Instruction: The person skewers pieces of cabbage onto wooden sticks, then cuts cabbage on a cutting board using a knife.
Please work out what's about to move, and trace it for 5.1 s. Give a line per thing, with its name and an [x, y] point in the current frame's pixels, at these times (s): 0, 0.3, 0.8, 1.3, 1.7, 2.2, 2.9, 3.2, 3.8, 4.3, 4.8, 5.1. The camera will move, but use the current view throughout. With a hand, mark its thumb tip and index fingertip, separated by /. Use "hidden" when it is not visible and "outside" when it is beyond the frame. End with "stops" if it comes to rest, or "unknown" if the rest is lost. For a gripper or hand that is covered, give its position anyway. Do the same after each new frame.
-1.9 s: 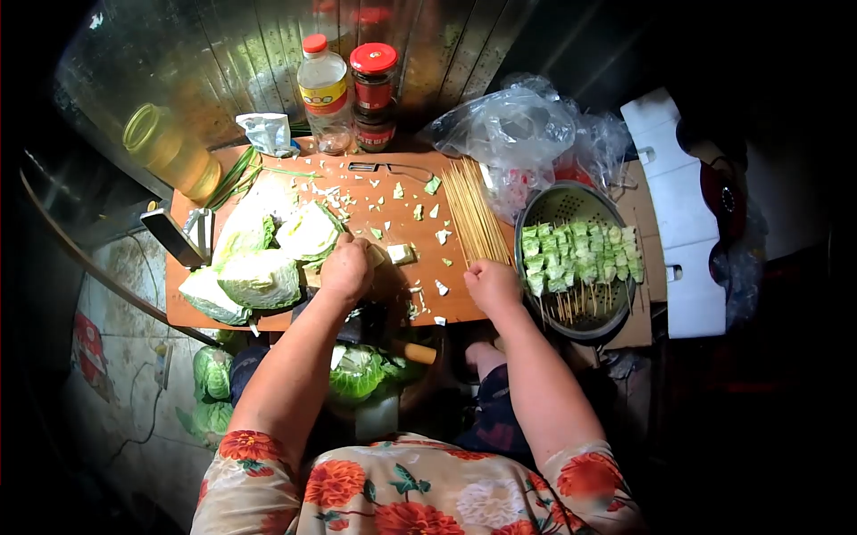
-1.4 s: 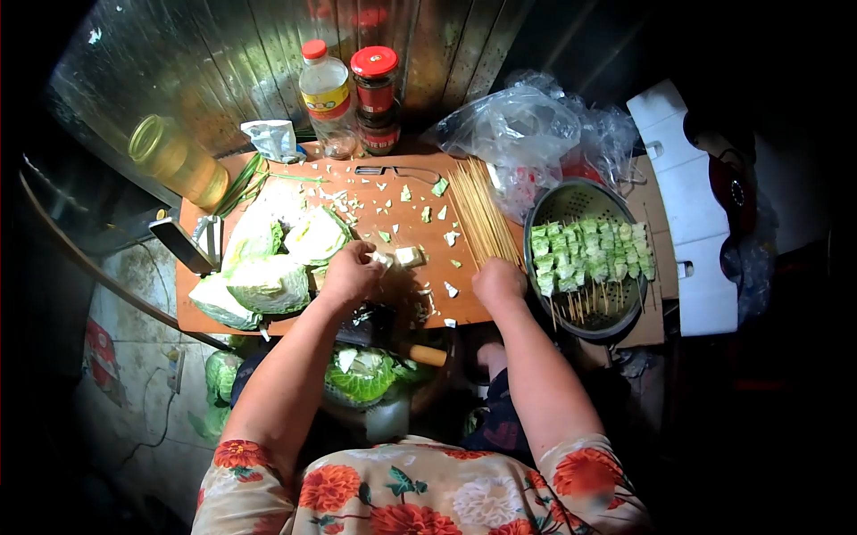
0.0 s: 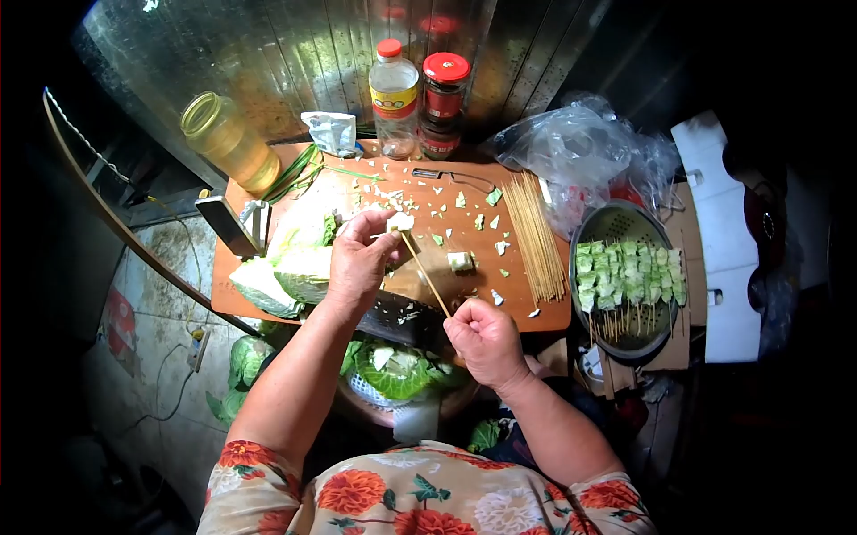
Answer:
wooden skewer: hidden [461, 258] [503, 244] [501, 244] [431, 267] [401, 280] [428, 248] [438, 244] [435, 247] [475, 230] [507, 237] [513, 267]
small cabbage chunk: [399, 222] [468, 279] [504, 268] [503, 274] [451, 297] [425, 300] [448, 279] [457, 275] [453, 279] [488, 260] [513, 266] [516, 277]
small cabbage chunk: [461, 262] [461, 262] [461, 262] [427, 235] [393, 208] [366, 214] [436, 260] [446, 255] [444, 257] [479, 239] [509, 250] [514, 267]
left hand: [394, 233]/[392, 215] [460, 290]/[464, 269] [455, 256]/[450, 243] [471, 279]/[467, 264] [387, 216]/[387, 208] [366, 226]/[361, 201] [425, 277]/[431, 246] [411, 246]/[412, 223] [432, 266]/[428, 253] [426, 254]/[427, 246] [379, 227]/[369, 207] [365, 238]/[353, 212]

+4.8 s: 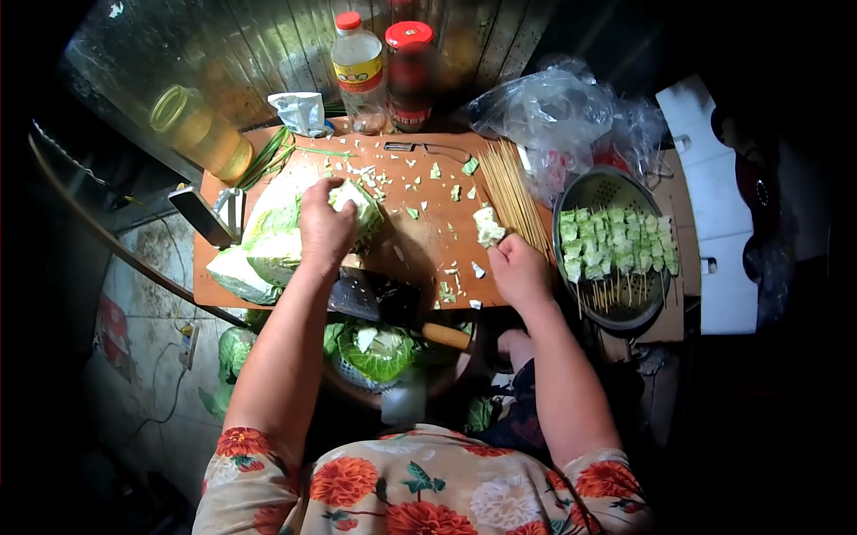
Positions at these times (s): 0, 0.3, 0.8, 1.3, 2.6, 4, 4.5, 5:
wooden skewer: [482, 205] [492, 237] [505, 268] stops
small cabbage chunk: [491, 235] [496, 248] stops
small cabbage chunk: [486, 219] [493, 237] stops
cleaver with wooden handle: [383, 302] [383, 302] [383, 302] [429, 290] [411, 257] [384, 253] [384, 256] [378, 244]
cabbage wedge: [354, 214] [349, 212] [353, 210] [360, 216] [393, 241] [387, 237] [382, 243] [374, 243]
left hand: [348, 203]/[338, 183] [337, 216]/[324, 190] [341, 213]/[322, 200] [347, 218]/[329, 196] [383, 229]/[362, 215] [368, 245]/[351, 230] stops
right hand: [491, 249]/[501, 257] [479, 272]/[491, 262] [433, 335]/[428, 308] [491, 316]/[483, 290] [437, 326]/[448, 305] [415, 324]/[427, 303] [416, 327]/[427, 307] [404, 303]/[418, 289]

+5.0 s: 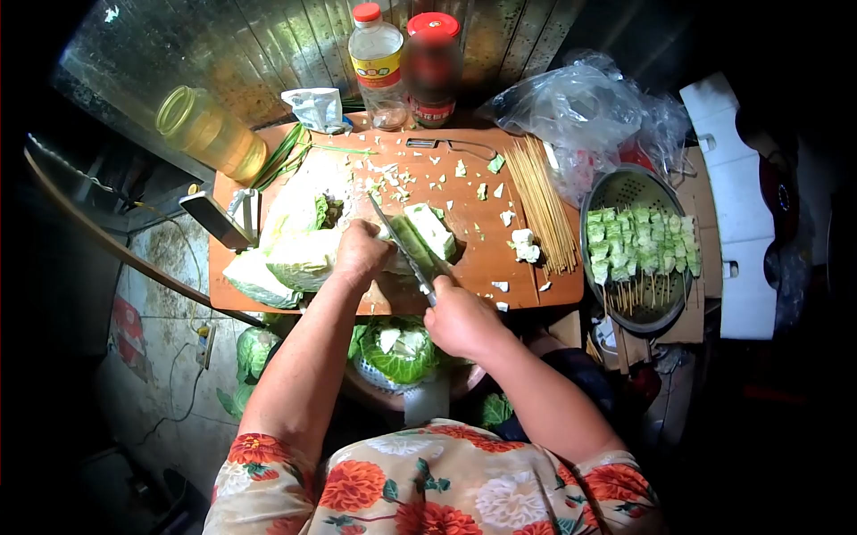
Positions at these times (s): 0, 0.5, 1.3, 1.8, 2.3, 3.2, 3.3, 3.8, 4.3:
cleaver with wooden handle: [406, 250] [394, 248] [500, 195] [477, 234] [478, 232] [477, 216] [466, 222] [462, 226] [465, 219]
cabbage wedge: [399, 246] [390, 257] [382, 244] [382, 244] [382, 244] [382, 244] [382, 244] [382, 244] hidden
left hand: [392, 247]/[374, 232] [384, 266]/[367, 243] [434, 237]/[439, 214] [449, 222]/[446, 206] [448, 220]/[445, 208] [434, 215]/[429, 209] [438, 216]/[431, 210] [434, 215]/[430, 211] [424, 221]/[430, 213]
right hand: [432, 309]/[445, 294] [422, 309]/[432, 296] [498, 286]/[513, 278] [495, 303]/[505, 290] [503, 297]/[508, 288] [495, 289]/[504, 280] [491, 294]/[500, 284] [491, 292]/[500, 281] [482, 282]/[489, 273]

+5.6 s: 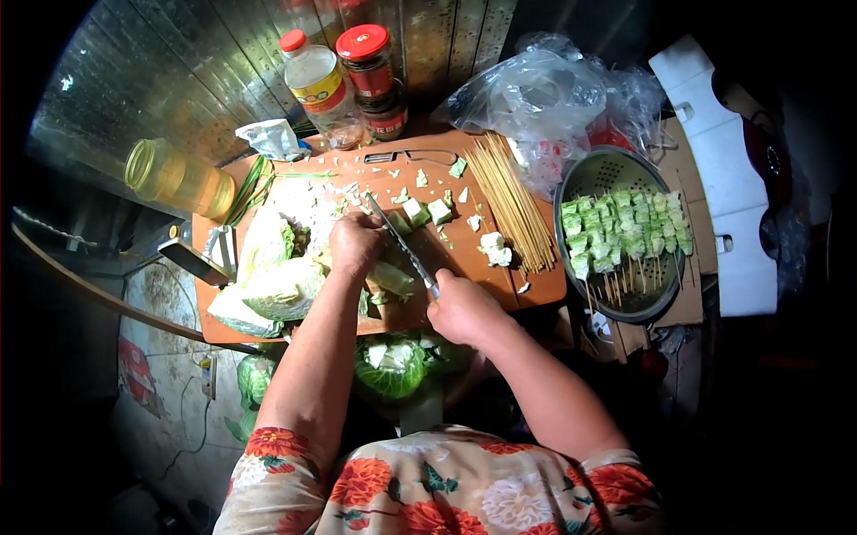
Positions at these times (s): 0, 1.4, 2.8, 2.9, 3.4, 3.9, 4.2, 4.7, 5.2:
cleaver with wooden handle: [403, 246] [412, 241] [449, 274] [446, 275] [442, 270] [435, 287] [434, 287] [433, 279] [427, 273]
left hand: [382, 232]/[377, 229] [388, 272]/[384, 253] [422, 271]/[412, 249] [422, 270]/[412, 250] [412, 276]/[400, 264] [408, 277]/[399, 264] [411, 275]/[405, 268] [409, 273]/[405, 266] [404, 283]/[401, 272]
right hand: [437, 302]/[446, 292] [446, 316]/[458, 298] [490, 341]/[498, 326] [487, 335]/[490, 320] [480, 335]/[485, 322] [484, 352]/[488, 335] [485, 350]/[489, 334] [481, 332]/[484, 318] [474, 327]/[477, 312]

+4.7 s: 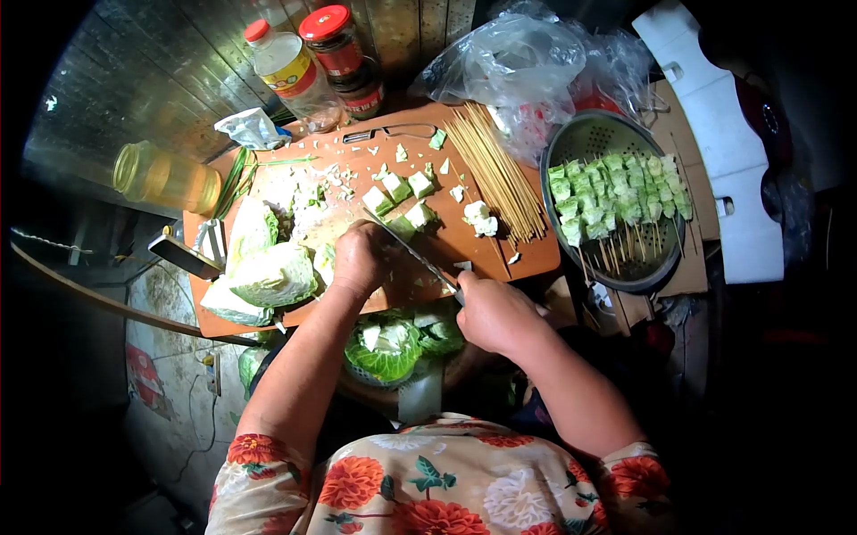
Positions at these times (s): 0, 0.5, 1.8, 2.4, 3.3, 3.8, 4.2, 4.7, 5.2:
cleaver with wooden handle: [414, 253] [409, 247] [397, 269] [396, 270] [386, 260] [385, 251] [381, 249] [368, 274] [369, 277]
cabbage wedge: [325, 262] [325, 262] [325, 262] [325, 262] [325, 262] [333, 275] [348, 283] [354, 291] [353, 294]
left hand: [392, 249]/[388, 242] [388, 260]/[384, 249] [379, 250]/[371, 252] [380, 249]/[367, 252] [421, 309]/[412, 299] [324, 270]/[337, 249] [338, 283]/[338, 267] [340, 289]/[340, 271] [349, 297]/[338, 277]
right hand: [468, 305]/[470, 291] [461, 301]/[464, 285] [463, 324]/[458, 300] [456, 331]/[460, 318] [439, 313]/[442, 301] [436, 306]/[442, 297] [435, 306]/[440, 296] [423, 330]/[426, 319] [424, 337]/[428, 324]

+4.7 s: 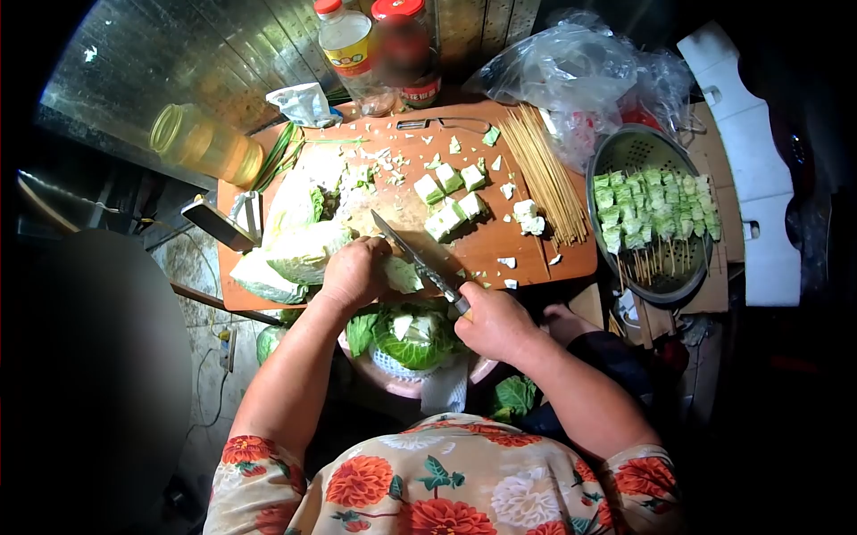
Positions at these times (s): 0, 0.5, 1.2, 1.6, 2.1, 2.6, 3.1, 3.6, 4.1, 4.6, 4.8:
cleaver with wooden handle: [418, 259] [419, 262] [418, 262] [413, 264] [428, 234] [428, 252] [426, 258] [417, 254] [415, 243] [439, 321] [434, 304]
cabbage wedge: [402, 274] [401, 277] [399, 282] [399, 284] [402, 261] [405, 264] [406, 263] [404, 262] [382, 247] [381, 244] [390, 242]
left hand: [383, 273]/[385, 254] [392, 282]/[382, 260] [386, 284]/[386, 257] [387, 282]/[385, 258] [394, 266]/[386, 262] [405, 267]/[397, 274] [406, 268]/[396, 272] [408, 266]/[398, 269] [377, 250]/[363, 246] [375, 249]/[368, 247] [378, 248]/[377, 242]
right hand: [467, 320]/[471, 309] [468, 327]/[472, 314] [456, 324]/[460, 314] [454, 324]/[454, 311] [454, 311]/[463, 303] [447, 333]/[457, 324] [452, 335]/[463, 321] [439, 326]/[452, 310] [453, 320]/[458, 294] [512, 344]/[505, 330] [513, 347]/[503, 329]

